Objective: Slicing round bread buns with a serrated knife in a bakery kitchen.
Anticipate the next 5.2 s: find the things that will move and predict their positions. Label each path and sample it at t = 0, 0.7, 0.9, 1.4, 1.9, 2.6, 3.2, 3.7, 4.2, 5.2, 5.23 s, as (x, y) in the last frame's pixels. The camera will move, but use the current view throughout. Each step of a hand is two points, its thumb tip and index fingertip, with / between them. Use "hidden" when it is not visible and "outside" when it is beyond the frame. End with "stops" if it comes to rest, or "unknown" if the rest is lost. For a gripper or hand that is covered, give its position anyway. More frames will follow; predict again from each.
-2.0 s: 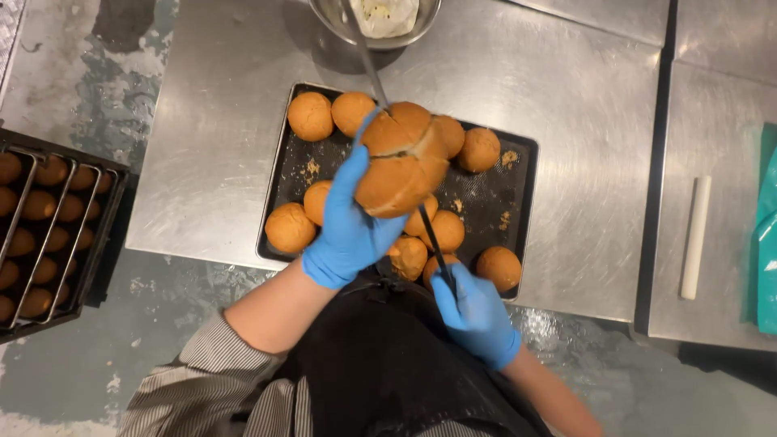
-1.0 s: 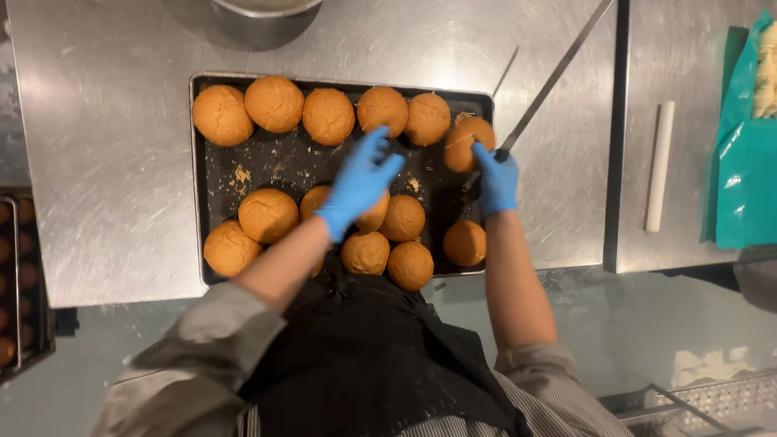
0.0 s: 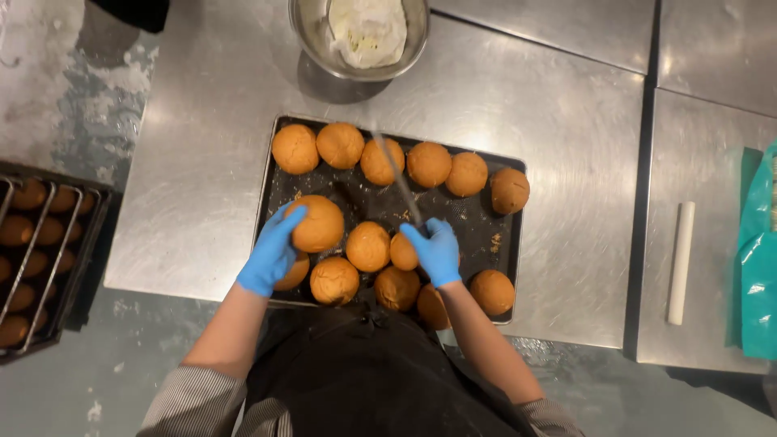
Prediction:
long serrated knife: (396, 174) (552, 169) (564, 178) (434, 168) (417, 174) (400, 229) (400, 176) (368, 192) (355, 196) (382, 191) (375, 193)
round bread bun: (314, 223) (378, 214) (408, 221) (426, 209) (419, 232) (383, 242) (391, 238) (355, 210) (356, 226) (371, 235) (359, 226)
round bread bun: (407, 249) (499, 262) (489, 251) stops
left hand: (305, 211)/(307, 201) (326, 191)/(389, 165) (359, 200)/(421, 162) (391, 201)/(431, 177) (383, 226)/(416, 192) (306, 206)/(388, 166) (345, 215)/(386, 172) (306, 199)/(361, 169) (298, 195)/(370, 183) (335, 205)/(377, 175) (325, 201)/(370, 172)
right hand: (407, 225)/(423, 236) (510, 251)/(518, 261) (523, 267)/(526, 269) (459, 313)/(459, 305) (437, 321)/(439, 312) (443, 325)/(448, 320) (442, 323)/(446, 323) (433, 340)/(438, 333) (449, 321)/(460, 312) (430, 327)/(433, 327) (432, 332)/(434, 330)

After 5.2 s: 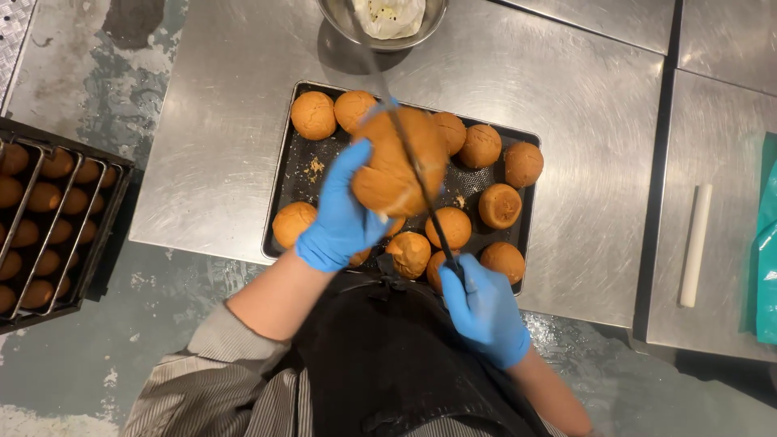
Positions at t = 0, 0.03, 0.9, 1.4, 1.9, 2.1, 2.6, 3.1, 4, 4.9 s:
long serrated knife: (403, 143) (396, 145) (395, 169) (519, 149) (538, 143) (525, 141) (396, 161) (413, 157) (412, 145) (410, 161)
round bread bun: (398, 161) (388, 152) (385, 154) (317, 165) stops
round bread bun: (391, 222) (391, 222) (391, 222) (391, 222) (423, 208) (435, 206) (390, 184) (406, 194) (402, 186) (409, 177)
left hand: (362, 142)/(400, 122) (353, 138)/(394, 119) (359, 157)/(359, 136) (353, 195)/(352, 175) (422, 228)/(405, 178) (425, 223)/(426, 177) (351, 174)/(391, 132) (376, 193)/(408, 160) (363, 170)/(409, 156) (358, 151)/(402, 131)
right hand: (445, 274)/(447, 275) (446, 278)/(448, 278) (435, 256)/(448, 257) (515, 254)/(515, 263) (481, 233)/(484, 227) (456, 225)/(455, 221) (435, 272)/(441, 268) (449, 290)/(455, 292) (455, 282)/(459, 297) (461, 288)/(473, 292)

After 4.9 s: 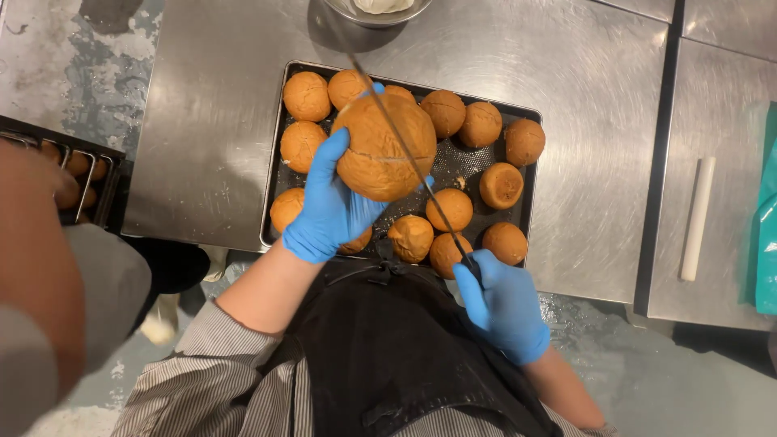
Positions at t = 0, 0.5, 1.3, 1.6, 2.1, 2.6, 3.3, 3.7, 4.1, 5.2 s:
long serrated knife: (398, 140) (398, 139) (385, 130) (368, 152) (397, 129) (389, 134) (403, 121) (380, 110) (382, 150) (468, 138)
round bread bun: (384, 147) (388, 149) (385, 166) (352, 151) (370, 148) (373, 158) (394, 137) (392, 128) (372, 124) (351, 148)
round bread bun: (448, 210) (448, 210) (448, 210) (448, 210) (448, 210) (448, 210) (448, 210) (448, 210) (448, 210) (445, 233)
left hand: (341, 129)/(388, 107) (343, 142)/(376, 97) (349, 157)/(395, 132) (298, 126)/(377, 111) (341, 135)/(377, 89) (349, 152)/(374, 100) (359, 132)/(399, 102) (351, 133)/(394, 113) (358, 125)/(344, 103) (431, 243)/(421, 230)
right hand: (454, 269)/(466, 273) (452, 279)/(463, 283) (441, 265)/(450, 269) (480, 282)/(488, 279) (449, 267)/(449, 265) (449, 263)/(449, 259) (451, 262)/(453, 265) (437, 253)/(438, 254) (432, 240)/(445, 245) (449, 225)/(448, 224)

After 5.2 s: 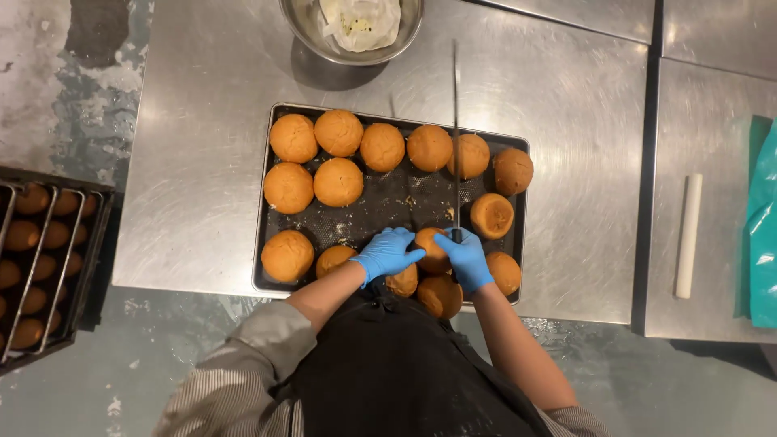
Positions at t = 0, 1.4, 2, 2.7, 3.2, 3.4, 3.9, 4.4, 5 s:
long serrated knife: (456, 146) (369, 169) (368, 163) (393, 155) (398, 165) (397, 166) (401, 166) (455, 164) (379, 164)
round bread bun: (432, 248) (354, 183) (371, 207) (369, 200) (392, 202) (390, 182) (407, 195) (366, 185) (358, 167)
left hand: (421, 253)/(412, 239) (326, 178)/(366, 141) (340, 206)/(376, 155) (309, 173)/(376, 146) (349, 189)/(378, 146) (347, 170)/(386, 142) (352, 173)/(399, 151) (316, 169)/(376, 127) (320, 160)/(366, 129)
right hand: (440, 235)/(438, 233) (420, 282)/(426, 278) (413, 280)/(428, 283) (446, 295)/(455, 294) (440, 300)/(450, 303) (440, 293)/(451, 296) (436, 292)/(451, 299) (477, 313)/(480, 308) (435, 308)/(440, 306)

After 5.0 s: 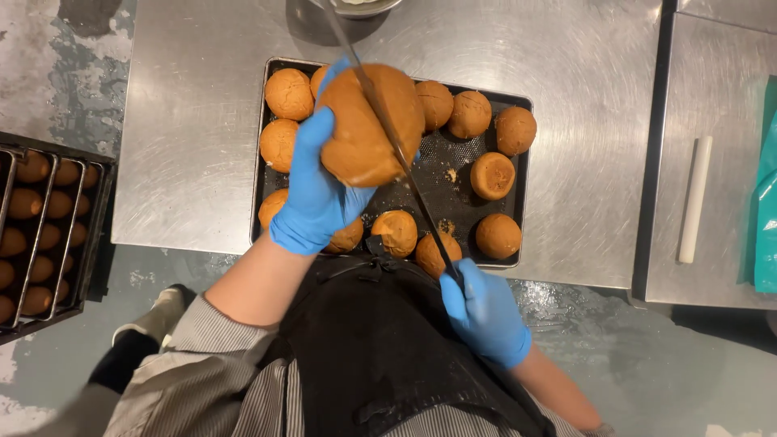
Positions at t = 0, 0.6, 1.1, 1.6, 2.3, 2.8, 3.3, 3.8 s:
long serrated knife: (388, 131) (412, 127) (406, 141) (542, 123) (615, 119) (428, 95) (360, 135) (363, 136)
round bread bun: (492, 176) (492, 176) (492, 176) (492, 176) (462, 173) (320, 174) (331, 176) (328, 153)
round bread bun: (369, 125) (408, 137) (400, 131) (396, 155) (390, 157) stops
left hand: (330, 118)/(376, 91) (371, 131)/(412, 117) (383, 119)/(379, 103) (394, 155)/(388, 135) (450, 184)/(444, 156) (275, 161)/(343, 141) (299, 167)/(350, 118) (299, 146)/(349, 112)
right hand: (445, 274)/(450, 273) (439, 251)/(451, 260) (459, 247)/(477, 254) (499, 223)/(514, 232) (487, 187)/(498, 194) (433, 217)/(437, 214) (410, 263)/(416, 254) (417, 270)/(427, 268)

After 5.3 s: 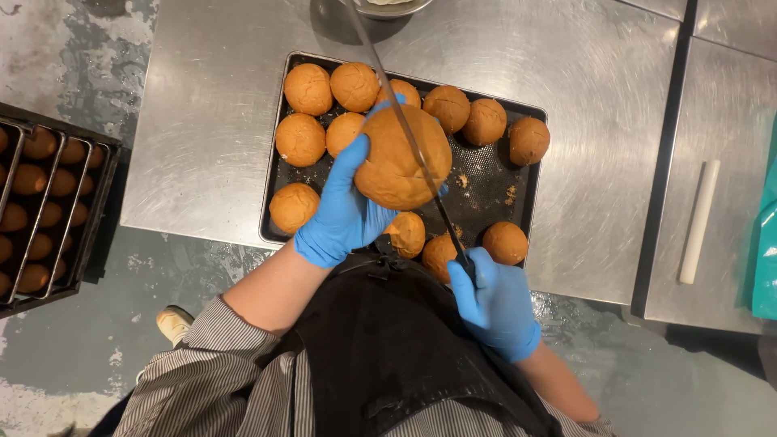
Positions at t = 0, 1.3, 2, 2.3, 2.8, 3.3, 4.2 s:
long serrated knife: (407, 131) (390, 136) (464, 127) (417, 122) (424, 129) (419, 127) (475, 175)
round bread bun: (402, 158) (386, 143) (375, 136) (409, 152) (414, 128) (413, 125) (439, 116)
left hand: (361, 140)/(406, 121) (343, 128)/(402, 115) (315, 111)/(385, 83) (378, 139)/(408, 102) (376, 116)/(413, 96) (374, 111)/(417, 95) (429, 100)/(428, 90)
right hand: (452, 265)/(463, 266) (438, 276)/(453, 277) (484, 281)/(481, 270) (451, 264)/(450, 257) (455, 263)/(455, 258) (447, 268)/(453, 272) (506, 293)/(522, 304)

